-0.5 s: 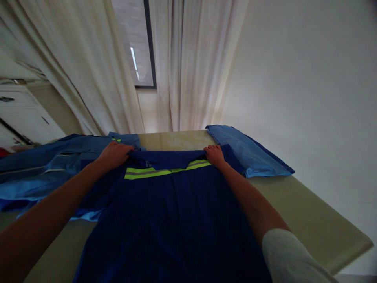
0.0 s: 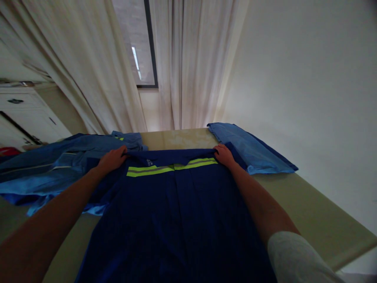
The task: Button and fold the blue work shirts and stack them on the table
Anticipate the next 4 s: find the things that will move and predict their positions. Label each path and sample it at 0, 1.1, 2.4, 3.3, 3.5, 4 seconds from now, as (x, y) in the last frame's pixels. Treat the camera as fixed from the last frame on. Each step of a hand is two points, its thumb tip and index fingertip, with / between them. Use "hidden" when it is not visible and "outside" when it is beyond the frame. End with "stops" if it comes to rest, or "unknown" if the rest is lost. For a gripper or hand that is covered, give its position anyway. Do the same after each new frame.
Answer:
dark blue work shirt: (177, 211) (178, 217) (175, 226) (171, 224) (172, 220) (171, 218)
left hand: (129, 153)/(126, 155) (96, 163)/(87, 163) (109, 198)/(116, 179) (128, 160)/(128, 156) (138, 145)/(132, 147) (139, 147)/(138, 151)
right hand: (216, 151)/(213, 150) (219, 151)/(218, 148) (148, 165)/(150, 165) (147, 160)/(152, 165) (147, 164)/(151, 160) (150, 167)/(153, 162)

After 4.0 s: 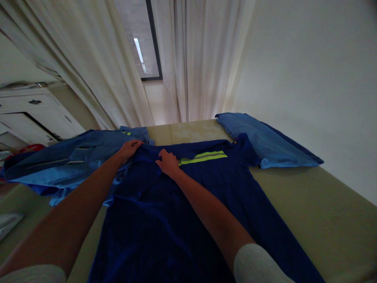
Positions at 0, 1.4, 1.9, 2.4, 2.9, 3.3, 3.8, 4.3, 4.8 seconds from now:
dark blue work shirt: (180, 211) (186, 209) (197, 203) (196, 206) (196, 204) (193, 202) (193, 204) (194, 202) (187, 204)
left hand: (145, 141)/(144, 145) (167, 167)/(169, 152) (224, 158)/(219, 144) (226, 154)/(218, 139) unknown
right hand: (157, 161)/(160, 156) (228, 138)/(233, 133) (243, 149)/(250, 146) (246, 140)/(246, 139) (229, 163)/(218, 160) (229, 173)/(223, 171) (219, 156)/(218, 151) (210, 156)/(212, 144) (209, 153)/(213, 147)

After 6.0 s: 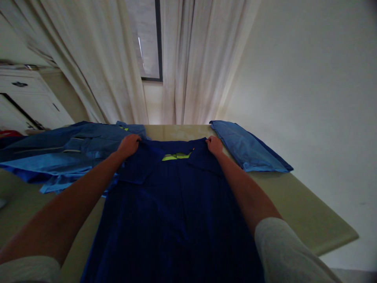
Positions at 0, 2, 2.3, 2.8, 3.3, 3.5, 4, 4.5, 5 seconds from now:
dark blue work shirt: (177, 203) (182, 204) (177, 162) (176, 168) (173, 227) (173, 225) (174, 224) (174, 221) (171, 222)
right hand: (207, 140)/(207, 140) (279, 193)/(273, 172) (241, 133)/(233, 133) (230, 171)/(235, 167) (238, 187)/(236, 178) (218, 179)/(217, 168) (223, 176)/(225, 175) (220, 173)/(220, 172) (213, 181)/(212, 171)

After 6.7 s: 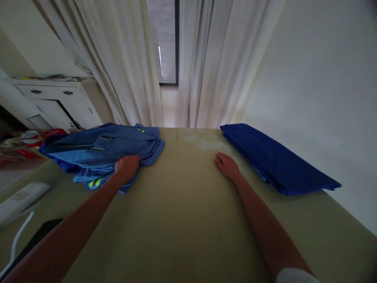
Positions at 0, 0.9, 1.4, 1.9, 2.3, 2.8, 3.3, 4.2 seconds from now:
gray-blue work shirt with thin yellow stripes: (109, 147) (186, 176) (195, 200) (200, 243) (222, 247) (211, 215) (207, 220) (160, 184)
left hand: (141, 159)/(140, 158) (178, 181)/(179, 168) (170, 181)/(170, 179) (178, 203)/(184, 199) (199, 253)/(198, 234) (161, 178)/(173, 174) (164, 180)/(164, 176) (178, 187)/(174, 187)
right hand: (215, 160)/(215, 155) (215, 157)/(213, 157) (224, 187)/(220, 190) (218, 200)/(216, 199) (208, 178)/(194, 169) (230, 147)/(230, 143) (216, 185)/(217, 169) (211, 164)/(212, 157)

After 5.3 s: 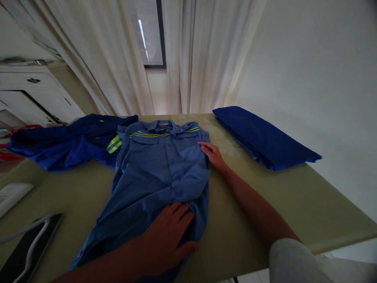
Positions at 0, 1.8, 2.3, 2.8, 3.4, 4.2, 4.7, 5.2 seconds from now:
gray-blue work shirt with thin yellow stripes: (159, 181) (171, 196) (176, 199) (172, 201) (168, 198) (172, 194) (172, 197) (173, 198)
right hand: (201, 146)/(197, 144) (279, 224)/(258, 202) (285, 257)/(259, 226) (248, 187)/(244, 181) (185, 165)/(182, 158) (235, 124)/(236, 122) unknown

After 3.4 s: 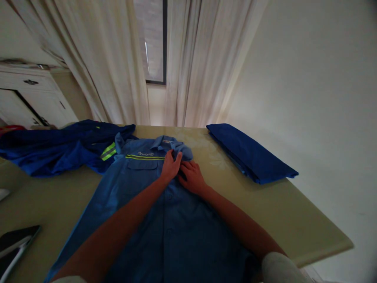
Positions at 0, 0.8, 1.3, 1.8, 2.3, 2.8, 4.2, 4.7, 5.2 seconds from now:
gray-blue work shirt with thin yellow stripes: (159, 211) (163, 207) (164, 209) (164, 210) (163, 205) (165, 198) (164, 193) stops
left hand: (180, 154)/(175, 151) (185, 165)/(186, 157) (189, 171)/(190, 165) (193, 178)/(194, 168) (191, 176)/(193, 169) (162, 151)/(170, 145) (168, 146)/(170, 149) (166, 149)/(171, 148) (170, 146)/(169, 146)
right hand: (179, 176)/(176, 168) (226, 139)/(226, 137) unknown

